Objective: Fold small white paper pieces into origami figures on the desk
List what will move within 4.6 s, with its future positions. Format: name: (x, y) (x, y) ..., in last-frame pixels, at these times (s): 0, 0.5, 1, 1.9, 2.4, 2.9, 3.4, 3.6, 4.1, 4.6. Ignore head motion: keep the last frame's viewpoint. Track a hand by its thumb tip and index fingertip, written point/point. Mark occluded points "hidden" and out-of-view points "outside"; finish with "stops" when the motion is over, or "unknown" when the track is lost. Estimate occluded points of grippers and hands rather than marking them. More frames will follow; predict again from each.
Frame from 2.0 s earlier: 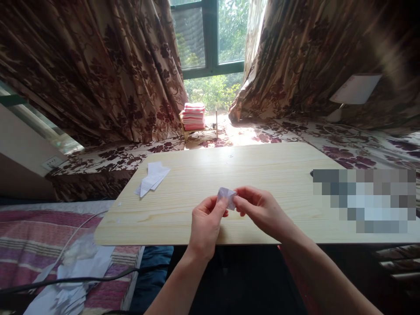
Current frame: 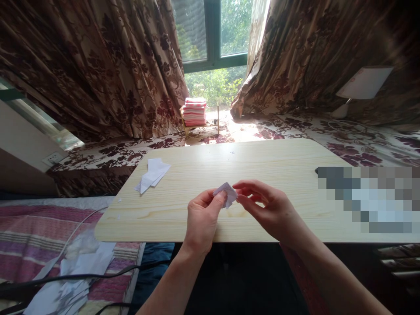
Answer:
left hand: (227, 191)/(230, 191) (229, 192)/(232, 191) (228, 192)/(231, 191) (226, 191)/(229, 190) (228, 189)/(231, 193) (225, 189)/(232, 197) (224, 189)/(231, 195) (226, 189)/(232, 193) (231, 192)/(234, 200) (229, 191)/(234, 203)
right hand: (237, 197)/(232, 190) (240, 198)/(229, 195) (240, 195)/(234, 192) (233, 197)/(235, 196) (235, 197)/(236, 199) (235, 198)/(229, 196) (244, 203)/(226, 201) (245, 202)/(228, 199) (246, 198)/(229, 198) (243, 200)/(232, 197)

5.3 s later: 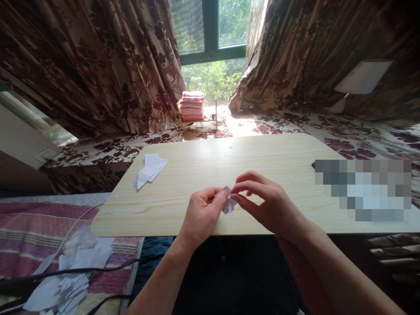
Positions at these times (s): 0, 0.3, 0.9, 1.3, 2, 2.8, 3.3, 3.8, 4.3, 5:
left hand: (232, 190)/(236, 203) (232, 193)/(240, 197) (235, 199)/(240, 201) (221, 193)/(233, 195) (228, 201)/(235, 189) (226, 197)/(230, 198) (230, 194)/(225, 192) (234, 198)/(236, 206) (236, 201)/(239, 211) (231, 199)/(229, 212)
right hand: (235, 195)/(232, 196) (234, 194)/(232, 196) (232, 190)/(232, 198) (234, 191)/(232, 198) (233, 192)/(231, 200) (231, 193)/(227, 202) (231, 194)/(225, 199) (229, 193)/(229, 201) (231, 189)/(233, 198) (237, 186)/(235, 196)

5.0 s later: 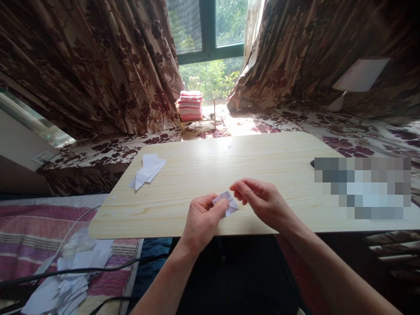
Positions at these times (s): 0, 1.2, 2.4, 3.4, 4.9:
right hand: (235, 186)/(233, 196) (236, 201)/(234, 203) (237, 201)/(233, 207) (232, 197)/(233, 204) (242, 200)/(230, 195)

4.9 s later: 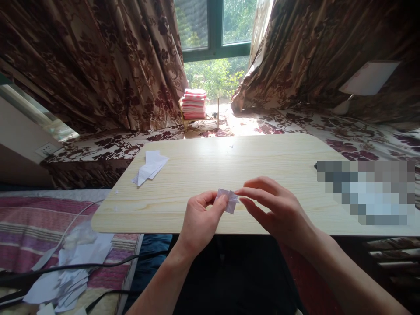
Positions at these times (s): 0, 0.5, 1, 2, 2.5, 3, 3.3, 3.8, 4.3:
small folded white origami paper: (228, 200) (230, 204) (231, 204) (230, 203) (231, 203) (234, 207) (236, 196) stops
left hand: (229, 194)/(233, 204) (232, 199)/(237, 209) (233, 199)/(237, 210) (237, 203)/(239, 213) (235, 199)/(239, 210) (241, 202)/(244, 212) (230, 193)/(238, 209) (231, 197)/(236, 201) (226, 199)/(229, 188)
right hand: (246, 199)/(234, 194) (244, 202)/(233, 202) (243, 200)/(236, 201) (238, 198)/(238, 201) (238, 190)/(243, 207) (237, 197)/(249, 216) (243, 189)/(246, 209) (241, 189)/(242, 205) (237, 191)/(240, 206)

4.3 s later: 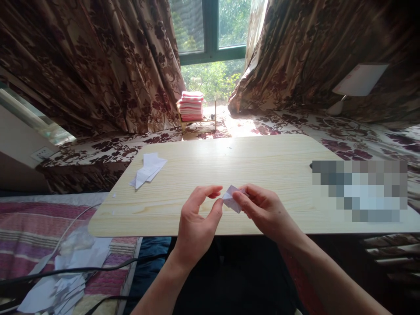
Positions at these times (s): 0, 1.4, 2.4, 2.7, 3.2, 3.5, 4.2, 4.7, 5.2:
small folded white origami paper: (231, 199) (236, 198) (222, 186) (221, 190) (218, 187) (219, 190) (218, 189) (219, 191) (217, 192)
left hand: (223, 201)/(225, 190) (230, 194)/(235, 200) (226, 187)/(228, 187) (221, 188)/(227, 191) (219, 186)/(222, 188) (223, 188)/(228, 186) (222, 186)/(227, 184) (224, 190)/(227, 183) (224, 191)/(227, 185)
right hand: (233, 192)/(237, 207) (231, 197)/(235, 206) (232, 199)/(230, 196) (234, 197)/(230, 196) (231, 201)/(227, 197) (235, 197)/(229, 197) (233, 194)/(228, 193) (233, 191)/(234, 199) (231, 191)/(232, 201)

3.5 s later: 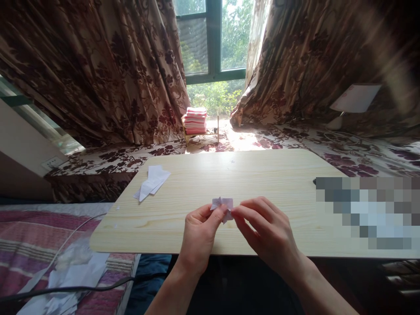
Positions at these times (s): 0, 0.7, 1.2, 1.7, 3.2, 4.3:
small folded white origami paper: (223, 207) (222, 207) (223, 208) (221, 210) (216, 206) (214, 208)
left hand: (227, 205)/(231, 204) (226, 204)/(231, 201) (228, 208)/(231, 200) (228, 209)/(231, 202) (222, 204)/(223, 210) (222, 207)/(222, 216)
right hand: (239, 215)/(233, 216) (236, 212)/(232, 212) (237, 209)/(238, 217) (235, 209)/(236, 220) (236, 200)/(231, 210) (234, 202)/(230, 214)

